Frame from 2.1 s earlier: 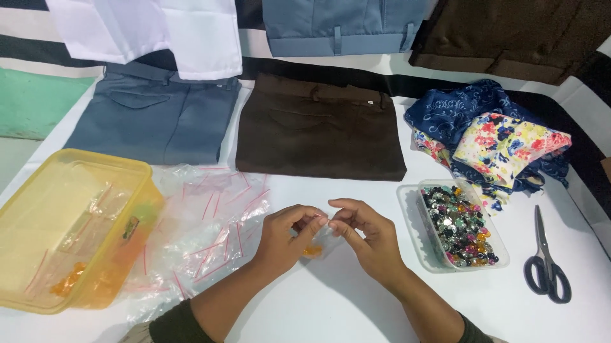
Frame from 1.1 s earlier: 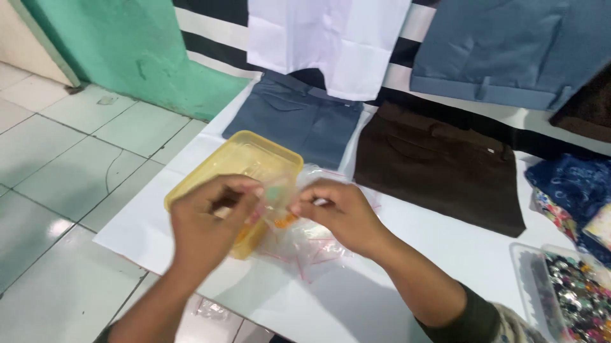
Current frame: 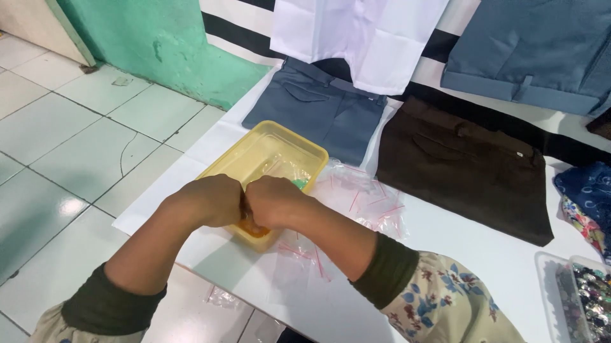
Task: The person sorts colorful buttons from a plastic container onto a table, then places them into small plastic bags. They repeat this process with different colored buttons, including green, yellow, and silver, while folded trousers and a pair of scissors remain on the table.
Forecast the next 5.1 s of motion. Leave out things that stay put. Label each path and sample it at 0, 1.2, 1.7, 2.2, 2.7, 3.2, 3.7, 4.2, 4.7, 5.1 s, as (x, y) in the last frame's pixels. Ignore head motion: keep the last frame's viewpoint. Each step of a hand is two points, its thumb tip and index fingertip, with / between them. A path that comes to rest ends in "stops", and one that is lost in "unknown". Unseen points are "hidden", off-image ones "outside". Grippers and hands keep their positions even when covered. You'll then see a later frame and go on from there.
silver button: hidden hidden hidden hidden hidden hidden hidden (602, 282) (597, 282) (515, 283)
silver button: hidden hidden hidden hidden hidden hidden hidden hidden outside (583, 300)
left hand: (229, 217)/(230, 219) (557, 333)/(556, 327) (593, 290)/(590, 281) (586, 289)/(586, 284) (590, 274)/(583, 278) (587, 277)/(585, 281) (587, 278)/(584, 282) (594, 279)/(592, 285) (591, 277)/(587, 281) (511, 279)/(514, 285)
right hand: (262, 218)/(261, 215) outside outside (610, 293)/(609, 287) outside (591, 293)/(590, 288) (602, 293)/(593, 284) (592, 296)/(590, 290) outside (582, 303)/(595, 311)

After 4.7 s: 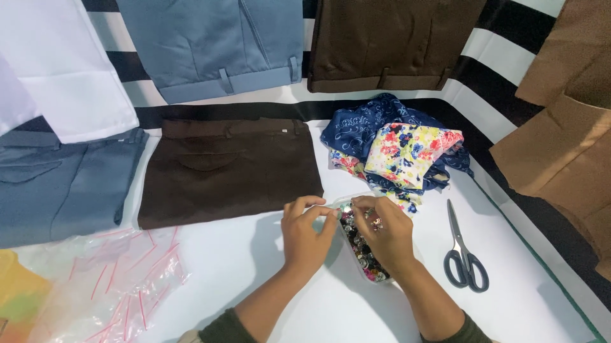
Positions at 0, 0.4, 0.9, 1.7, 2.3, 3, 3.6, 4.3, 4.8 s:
silver button: (338, 213) (284, 254) (259, 243) (259, 246) stops
silver button: (347, 209) (301, 250) (262, 244) (266, 248) stops
silver button: hidden hidden hidden hidden hidden hidden hidden (250, 252) (259, 241)
left hand: (332, 213)/(332, 217) (279, 254)/(283, 257) (252, 241)/(254, 244) (302, 234)/(305, 230) (345, 225)/(344, 218) (345, 209)/(346, 213) (332, 215)/(332, 217) (249, 256)/(251, 252) (252, 256)/(250, 243)
right hand: (355, 205)/(357, 207) (298, 255)/(305, 257) (266, 244)/(264, 245) (353, 202)/(352, 196) (359, 220)/(361, 213) (358, 208)/(360, 205) (357, 198)/(355, 197) (276, 251)/(272, 250) (274, 251)/(268, 247)

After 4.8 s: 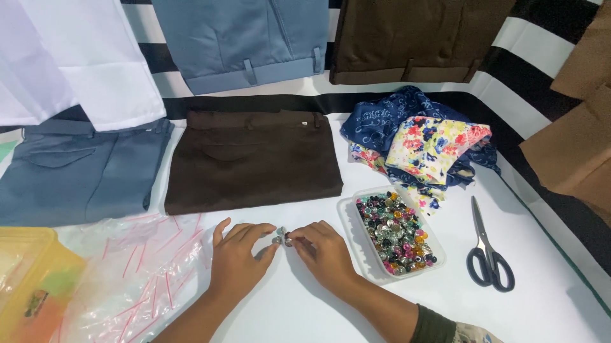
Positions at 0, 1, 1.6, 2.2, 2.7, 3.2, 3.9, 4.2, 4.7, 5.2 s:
silver button: hidden hidden hidden hidden hidden hidden hidden hidden (310, 208) (278, 243)
silver button: hidden hidden hidden hidden hidden hidden hidden hidden (370, 196) (289, 245)
left hand: (274, 245)/(272, 232) (368, 223)/(368, 216) (369, 216)/(366, 214) (368, 212)/(368, 210) (364, 208)/(363, 207) (370, 207)/(366, 207) (377, 221)/(377, 212) (377, 219)/(377, 217) (308, 211)/(309, 208) (274, 244)/(276, 232)
right hand: (295, 242)/(290, 237) (382, 212)/(380, 207) (380, 212)/(379, 207) (379, 209)/(378, 206) (373, 207)/(371, 202) (393, 218)/(389, 215) (390, 235)/(388, 232) (393, 234)/(388, 231) (373, 198)/(376, 196) (294, 246)/(293, 245)

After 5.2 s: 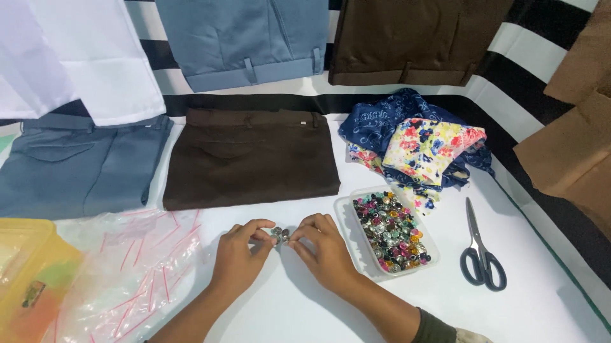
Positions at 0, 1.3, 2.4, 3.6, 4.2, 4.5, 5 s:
silver button: hidden hidden hidden hidden hidden (371, 221) (282, 247)
left hand: (272, 240)/(273, 228) (367, 230)/(373, 225) (374, 232)/(380, 220) (377, 218)/(380, 216) (372, 220)/(376, 218) (365, 225)/(370, 223) (278, 253)/(279, 250)
right hand: (291, 242)/(290, 241) (392, 234)/(382, 224) (387, 232)/(381, 222) (391, 218)/(389, 211) (379, 238)/(377, 227) (382, 234)/(382, 227) (307, 265)/(310, 260)

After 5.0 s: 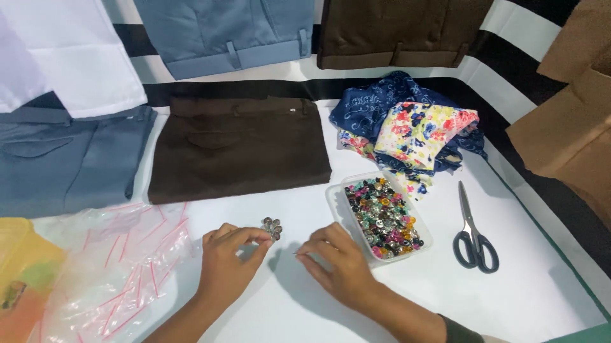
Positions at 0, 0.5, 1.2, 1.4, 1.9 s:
left hand: (269, 244)/(270, 242) (265, 251)/(267, 245) (261, 242)/(265, 228) (260, 239)/(266, 226) (255, 238)/(265, 225)
right hand: (298, 256)/(301, 251) (279, 243)/(277, 246) (286, 236)/(278, 225) (287, 233)/(279, 223) (288, 226)/(278, 219)

